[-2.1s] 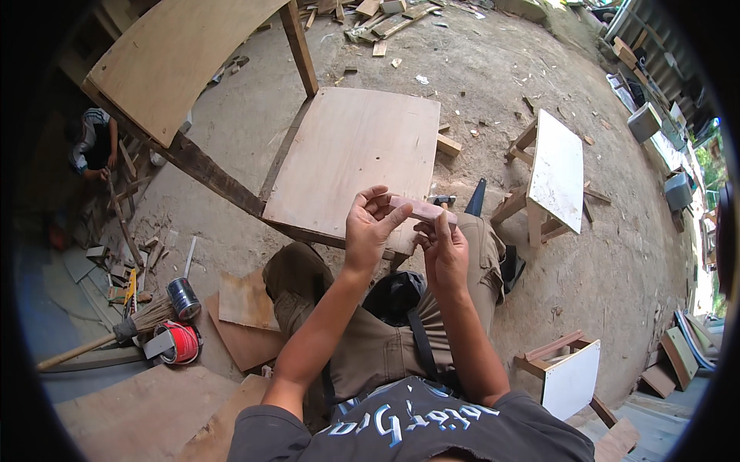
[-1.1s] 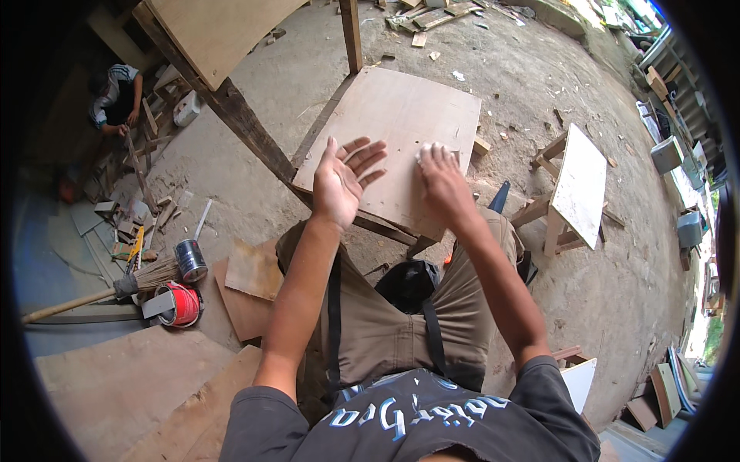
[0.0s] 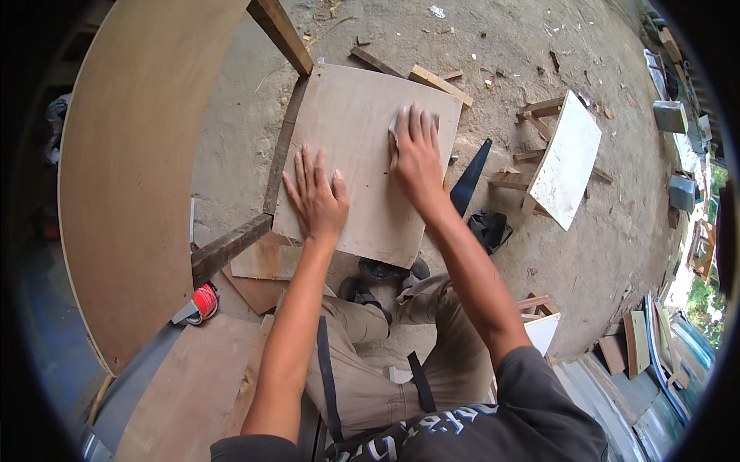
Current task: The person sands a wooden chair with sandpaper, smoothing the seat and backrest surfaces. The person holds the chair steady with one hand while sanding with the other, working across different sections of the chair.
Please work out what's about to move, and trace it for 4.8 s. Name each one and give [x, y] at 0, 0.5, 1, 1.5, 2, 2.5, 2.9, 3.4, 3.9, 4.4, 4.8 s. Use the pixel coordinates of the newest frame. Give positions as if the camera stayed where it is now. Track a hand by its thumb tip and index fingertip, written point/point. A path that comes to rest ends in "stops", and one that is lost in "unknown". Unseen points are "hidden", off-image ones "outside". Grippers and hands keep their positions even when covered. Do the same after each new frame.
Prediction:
folded sandpaper sheet: [409, 122] [403, 134] [417, 141] [437, 122] [408, 121] [384, 97] [398, 177] [403, 139] [420, 127] [425, 120] [397, 199]
right hand: [398, 143]/[406, 112] [396, 151]/[401, 119] [411, 160]/[420, 129] [431, 144]/[443, 114] [400, 144]/[410, 110] [376, 129]/[382, 96] [399, 195]/[399, 162] [400, 154]/[404, 120] [417, 150]/[421, 117] [415, 155]/[426, 118] [392, 214]/[406, 179]

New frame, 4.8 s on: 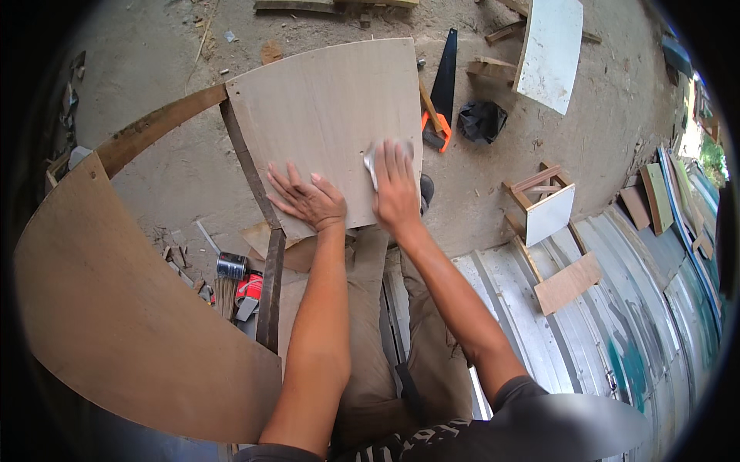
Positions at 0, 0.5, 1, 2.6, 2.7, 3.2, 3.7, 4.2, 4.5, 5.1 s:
folded sandpaper sheet: [384, 158] [394, 109] [377, 84] [321, 84] [353, 181] [332, 193] [341, 205] [365, 220] [362, 65] [389, 177]
left hand: [315, 175]/[288, 160] [318, 169]/[290, 156] [318, 168]/[290, 153] [286, 185]/[260, 175] [286, 189]/[261, 179] stops
right hand: [384, 173]/[385, 136] [393, 134]/[397, 98] [376, 111]/[380, 72] [332, 113]/[322, 79] [363, 194]/[350, 164] [340, 204]/[324, 175] [347, 221]/[331, 194] [370, 236]/[358, 209] [369, 113]/[366, 79] [392, 190]/[388, 155]

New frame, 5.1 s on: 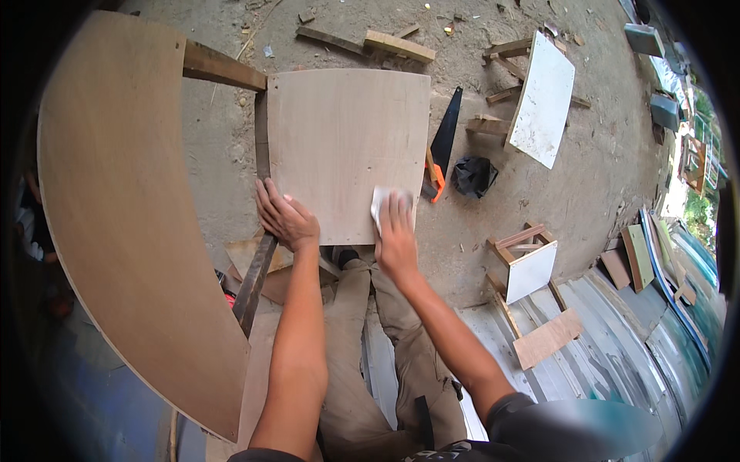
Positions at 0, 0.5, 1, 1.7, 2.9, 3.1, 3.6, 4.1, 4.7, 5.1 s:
folded sandpaper sheet: [388, 201] [357, 220] [339, 187] [299, 190] [276, 139] [272, 117] [296, 150] [288, 226] [376, 226] [369, 230]
wooden chair with plywood seat and backrest: [342, 150] [345, 147] [343, 142] [326, 151] [328, 166] [329, 163] [337, 162] [321, 145] [331, 154] [331, 154]
left hand: [288, 196]/[266, 179] [291, 194]/[269, 178] [288, 193]/[267, 179] [248, 318]/[231, 304] [201, 339]/[231, 281] [198, 337]/[229, 280] [202, 337]/[222, 272] [201, 310]/[231, 256] [215, 325]/[239, 266] [223, 331]/[246, 268]
right hand: [389, 215]/[391, 179] [375, 230]/[357, 202] [366, 182]/[337, 165] [323, 181]/[296, 176] [293, 132]/[281, 124] [289, 119]/[267, 111] [309, 170]/[293, 161] [308, 219]/[284, 216] [401, 231]/[375, 236] [391, 235]/[366, 233]

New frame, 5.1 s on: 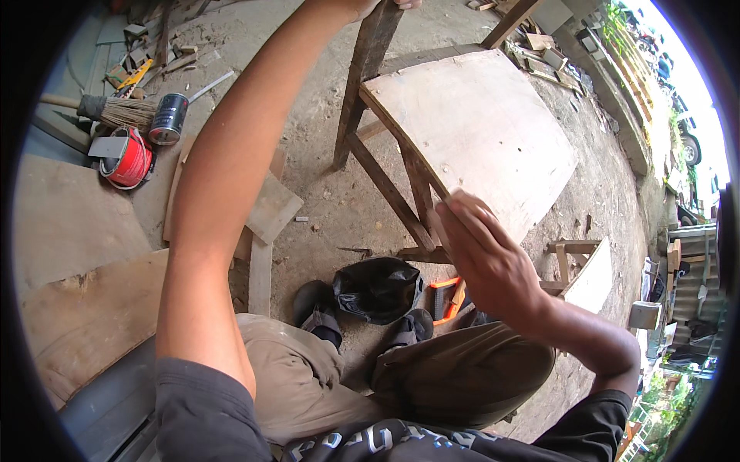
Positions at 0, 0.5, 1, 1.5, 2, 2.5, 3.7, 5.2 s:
folded sandpaper sheet: [451, 208] [427, 161] [414, 141] [384, 107] [373, 96] [471, 221] [545, 146] [539, 142]
wooden chair with plywood seat and backrest: [465, 129] [467, 122] [478, 124] [475, 118] [482, 118] [471, 129] [485, 86] [468, 94]
right hand: [462, 248]/[446, 207] [436, 206]/[421, 174] [410, 172]/[395, 143] [396, 151]/[377, 121] [395, 140]/[378, 116] [476, 267]/[463, 245] [535, 151]/[551, 139] [516, 152]/[529, 135]

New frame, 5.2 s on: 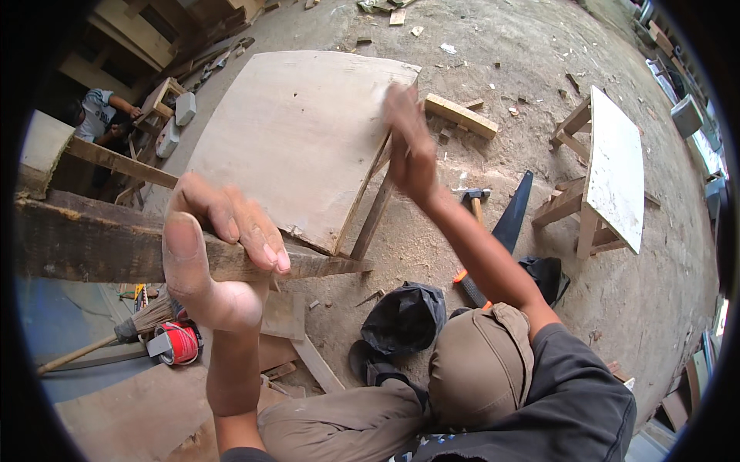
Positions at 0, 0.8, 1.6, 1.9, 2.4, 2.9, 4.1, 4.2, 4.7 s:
folded sandpaper sheet: [397, 102] [340, 206] [370, 133] [392, 101] [388, 125] [353, 215] [364, 171] [406, 89] [408, 91]
wooden chair with plywood seat and backrest: [301, 139] [290, 138] [276, 149] [271, 161] [282, 157] [298, 154] [331, 141] [335, 139] [315, 138]
left hand: [150, 214]/[224, 233] [155, 213]/[224, 233] [165, 205]/[232, 223] [157, 203]/[228, 226] stops
right hand: [387, 135]/[378, 110] [343, 236]/[327, 215] [376, 167]/[358, 143] [388, 138]/[375, 116] [379, 165]/[376, 128] [366, 204]/[368, 163] [349, 214]/[368, 164] [390, 126]/[404, 92] [380, 134]/[393, 99]

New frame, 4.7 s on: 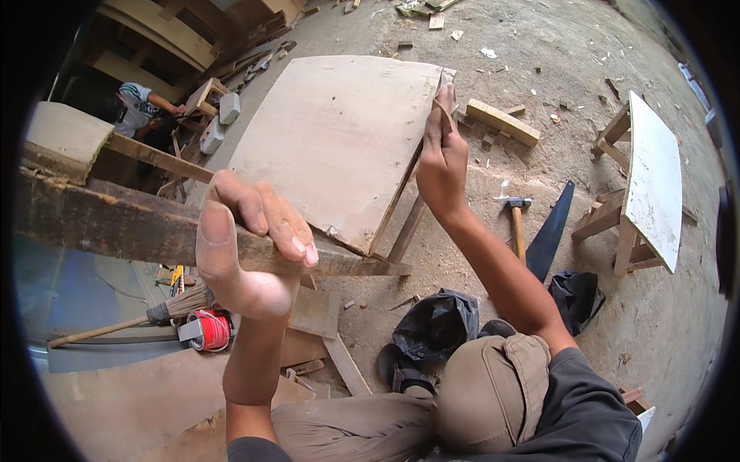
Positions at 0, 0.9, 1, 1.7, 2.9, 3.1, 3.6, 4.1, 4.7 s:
folded sandpaper sheet: [443, 95] [400, 159] [399, 158] [396, 112] [429, 93] [368, 217] hidden hidden hidden
wooden chair with plywood seat and backrest: [341, 141] [353, 145] [353, 143] [276, 163] [237, 213] [239, 206] [240, 206] [206, 200] [209, 217]
left hand: [186, 204]/[251, 223] [181, 202]/[245, 225] [181, 202]/[245, 226] [236, 175]/[271, 207] [261, 163]/[293, 206] [252, 178]/[283, 213] [260, 177]/[284, 209] [277, 180]/[293, 205] [301, 173]/[300, 217]
right hand: [416, 139]/[429, 103] [398, 177]/[413, 131] [396, 185]/[409, 140] [419, 148]/[395, 124] [436, 109]/[421, 109] [372, 221]/[364, 213] [373, 202]/[369, 203] [386, 192]/[382, 194] [441, 101]/[436, 106]

